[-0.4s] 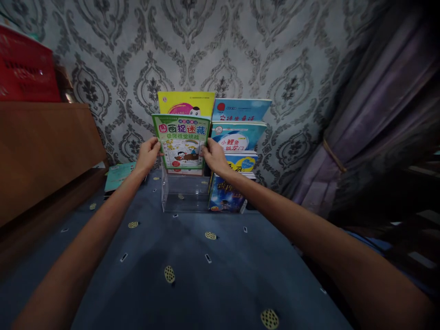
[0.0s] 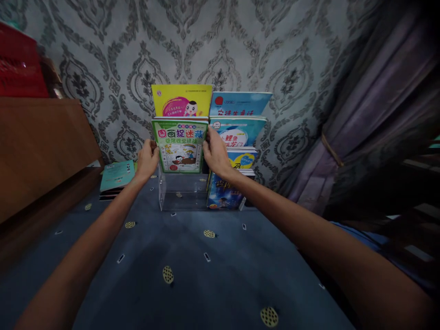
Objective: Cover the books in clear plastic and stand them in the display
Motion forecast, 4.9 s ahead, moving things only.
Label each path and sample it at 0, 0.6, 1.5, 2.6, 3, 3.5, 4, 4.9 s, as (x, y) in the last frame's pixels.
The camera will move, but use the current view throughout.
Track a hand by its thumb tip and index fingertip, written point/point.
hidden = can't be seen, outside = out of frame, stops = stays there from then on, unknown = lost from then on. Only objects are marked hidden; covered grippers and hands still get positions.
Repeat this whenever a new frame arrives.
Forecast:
left hand: (159, 148)/(157, 147) (160, 150)/(162, 151) (160, 152)/(162, 152) (161, 139)/(156, 119) (161, 140)/(161, 124) (160, 142)/(157, 116) (151, 138)/(157, 119) (161, 146)/(166, 143)
right hand: (204, 142)/(200, 124) (203, 148)/(202, 128) (205, 148)/(201, 136) (200, 136)/(201, 116) (187, 133)/(184, 114) (185, 129)/(184, 112) (188, 127)/(186, 114) (187, 128)/(188, 117)

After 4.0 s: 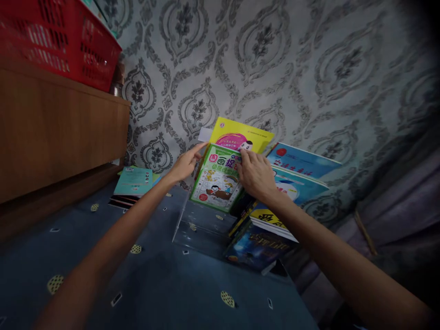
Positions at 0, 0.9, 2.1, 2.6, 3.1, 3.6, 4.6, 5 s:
teal Journey to the West book: (133, 182) (133, 182) (133, 182) (133, 182) (133, 182) (133, 182) (133, 185) (128, 218)
left hand: (193, 160)/(207, 144) (200, 171)/(205, 169) (201, 168)/(202, 168) (201, 169)/(202, 168) (200, 174)/(203, 170) (190, 183)/(192, 174) (135, 202)/(140, 194) (128, 241)/(132, 231)
right hand: (237, 163)/(239, 150) (235, 164)/(238, 152) (238, 164)/(236, 149) (238, 165)/(237, 150) (240, 168)/(238, 151) (242, 174)/(242, 150) (201, 300)/(190, 282) (196, 302)/(186, 291)

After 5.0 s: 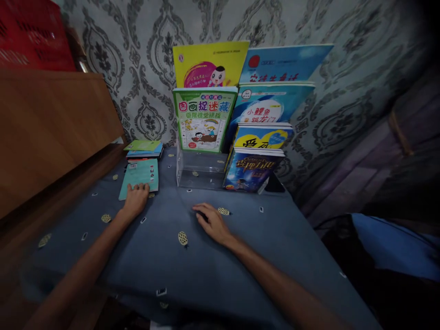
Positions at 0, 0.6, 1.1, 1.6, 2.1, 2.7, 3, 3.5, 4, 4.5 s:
teal Journey to the West book: (140, 178) (149, 193) (149, 195) (154, 205) (174, 224) (228, 233) (242, 228) (242, 231) (246, 246) (268, 251)
left hand: (144, 191)/(147, 186) (154, 189)/(150, 186) (143, 179)/(139, 175) (146, 187)/(139, 186) (159, 207)/(146, 208) (193, 222)/(180, 233) (207, 209)/(205, 206) (204, 217)/(205, 211) (206, 249)/(206, 240) (223, 206)/(229, 205)
right hand: (197, 214)/(189, 210) (198, 213)/(190, 209) (200, 211)/(193, 207) (204, 208)/(197, 205) (230, 208)/(223, 203) (260, 208)/(250, 202) (261, 211)/(252, 202) (253, 215)/(245, 202) (260, 226)/(252, 212) (295, 283)/(287, 266)

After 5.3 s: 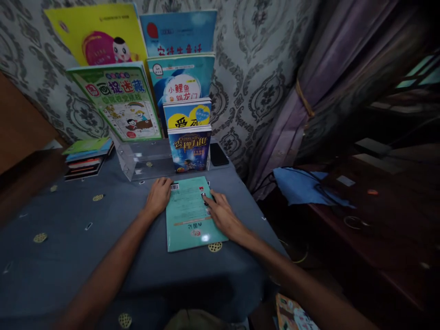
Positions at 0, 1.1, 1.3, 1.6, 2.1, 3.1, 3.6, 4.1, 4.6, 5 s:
left hand: (169, 186)/(173, 185) (162, 187)/(165, 186) (162, 186)/(166, 187) (163, 186)/(166, 187) (179, 188)/(181, 183) (208, 207)/(214, 200) (215, 231)/(226, 228) (215, 234)/(228, 235) (211, 233)/(225, 238) (209, 231)/(223, 236)
right hand: (208, 206)/(199, 196) (166, 199)/(164, 187) (170, 199)/(170, 185) (184, 195)/(182, 182) (201, 175)/(195, 174) (199, 177)/(194, 180) (200, 177)/(195, 180) (199, 179)/(193, 180) (216, 210)/(211, 197) (219, 262)/(213, 237)

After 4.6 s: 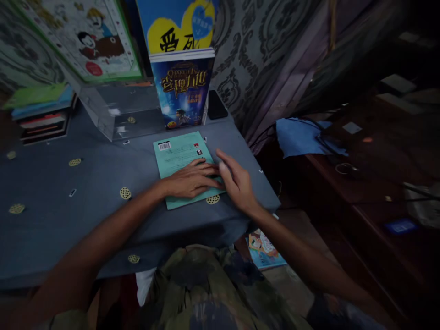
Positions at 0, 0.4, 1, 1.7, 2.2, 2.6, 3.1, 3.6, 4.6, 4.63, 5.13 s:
teal Journey to the West book: (188, 168) (188, 168) (188, 168) (188, 168) (188, 168) (188, 168) (188, 168) (190, 171) (192, 187) (192, 187) (195, 213)
left hand: (210, 188)/(224, 192) (208, 186)/(222, 190) (204, 184)/(223, 189) (203, 184)/(219, 186) (180, 193)/(192, 175) (171, 159)/(175, 142) (175, 159)/(177, 144) (174, 158)/(177, 146) (176, 176)/(179, 160) (176, 178)/(179, 161) (171, 203)/(180, 183)
right hand: (219, 165)/(211, 152) (219, 212)/(216, 192) (189, 230)/(179, 207) (180, 234)/(165, 224) (180, 226)/(168, 224) (178, 227)/(167, 223) (175, 187)/(165, 183) (188, 149)/(182, 138) (191, 164)/(188, 149) (192, 165)/(188, 150) (195, 185)/(190, 166)

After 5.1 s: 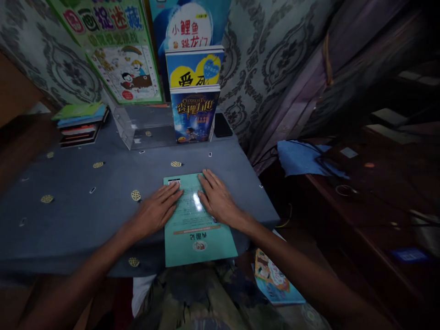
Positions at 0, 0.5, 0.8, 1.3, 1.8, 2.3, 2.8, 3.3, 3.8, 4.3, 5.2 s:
teal Journey to the West book: (197, 217) (197, 226) (198, 228) (195, 175) (191, 160) (192, 173) stops
left hand: (176, 206)/(186, 189) (162, 241)/(175, 215) (168, 243)/(176, 214) (152, 168)/(162, 179) (163, 152)/(162, 149) (170, 166)/(170, 163) (168, 165)/(170, 161) (168, 159)/(172, 152) (168, 160)/(173, 151) (169, 160)/(173, 153) (182, 155)/(185, 149)
right hand: (198, 192)/(195, 175) (199, 198)/(197, 181) (199, 202)/(197, 182) (221, 189)/(203, 185) (212, 177)/(208, 181) (208, 176)/(214, 184) (206, 176)/(215, 177) (211, 175)/(216, 177) (165, 162)/(165, 148) (175, 161)/(174, 147) (209, 133)/(201, 135)

